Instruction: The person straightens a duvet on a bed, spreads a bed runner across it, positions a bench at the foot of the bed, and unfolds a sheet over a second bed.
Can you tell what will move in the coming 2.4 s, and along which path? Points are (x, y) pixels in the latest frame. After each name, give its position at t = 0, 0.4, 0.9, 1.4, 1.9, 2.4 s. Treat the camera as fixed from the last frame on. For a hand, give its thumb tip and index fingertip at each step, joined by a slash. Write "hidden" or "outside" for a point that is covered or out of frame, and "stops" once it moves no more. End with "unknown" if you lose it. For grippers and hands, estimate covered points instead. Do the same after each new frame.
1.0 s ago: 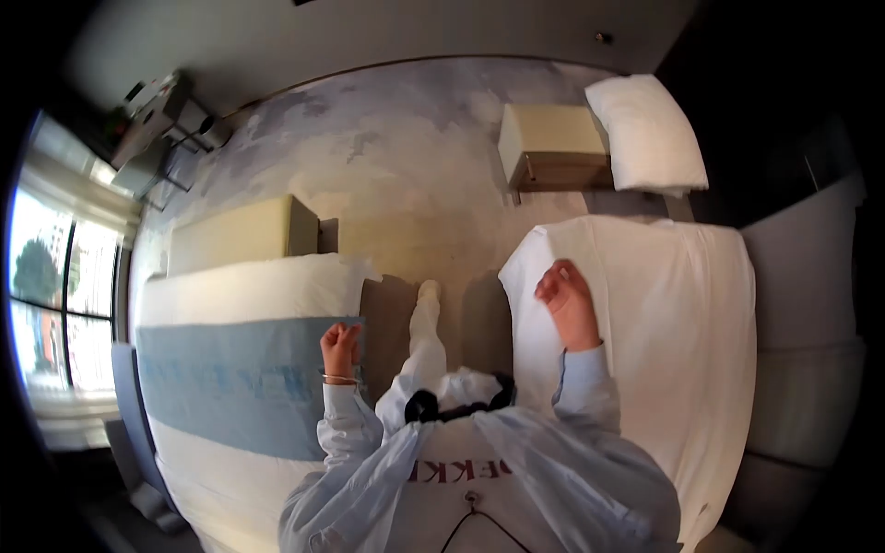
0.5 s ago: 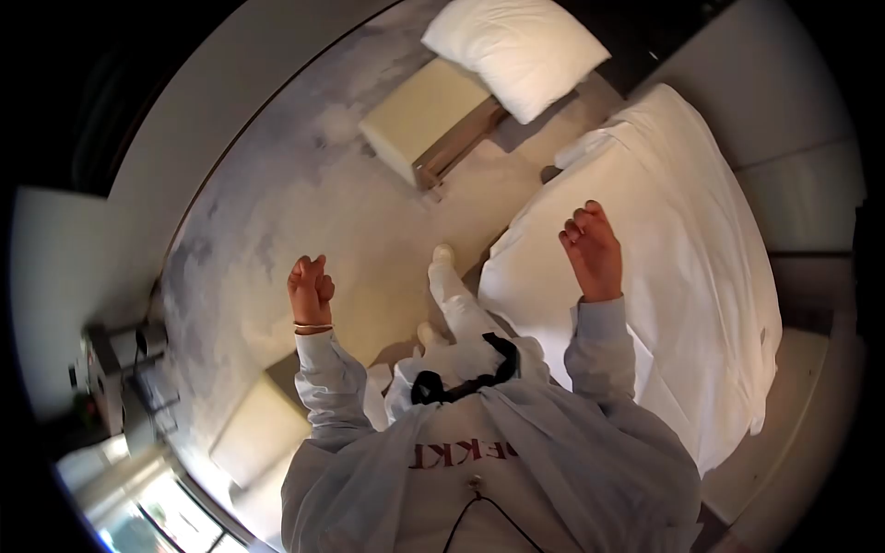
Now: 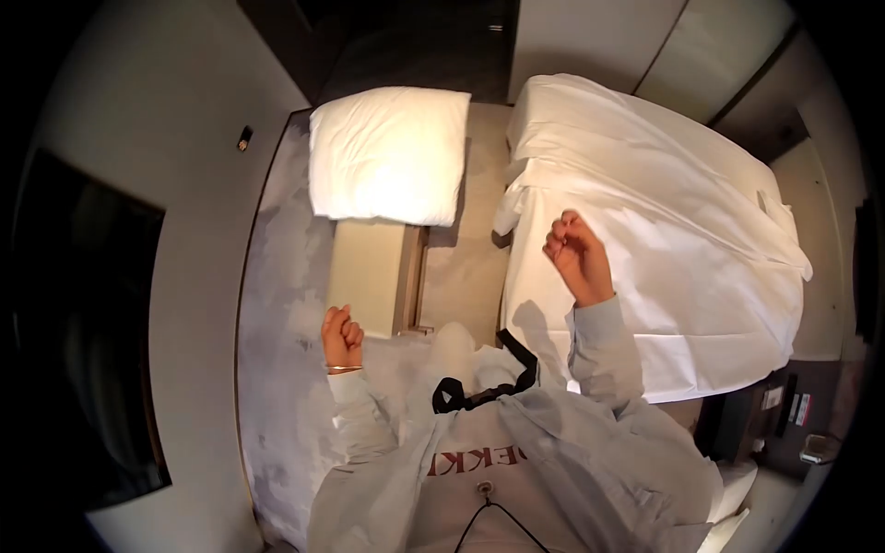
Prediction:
left hand: (346, 309)/(334, 327) (325, 183)/(318, 194) (387, 72)/(379, 75) (466, 22)/(458, 21) (479, 8)/(472, 9) outside
right hand: (570, 228)/(568, 222) (566, 105)/(567, 102) (545, 49)/(545, 47) (534, 37)/(536, 34) (569, 47)/(572, 46) (560, 26)/(561, 25)

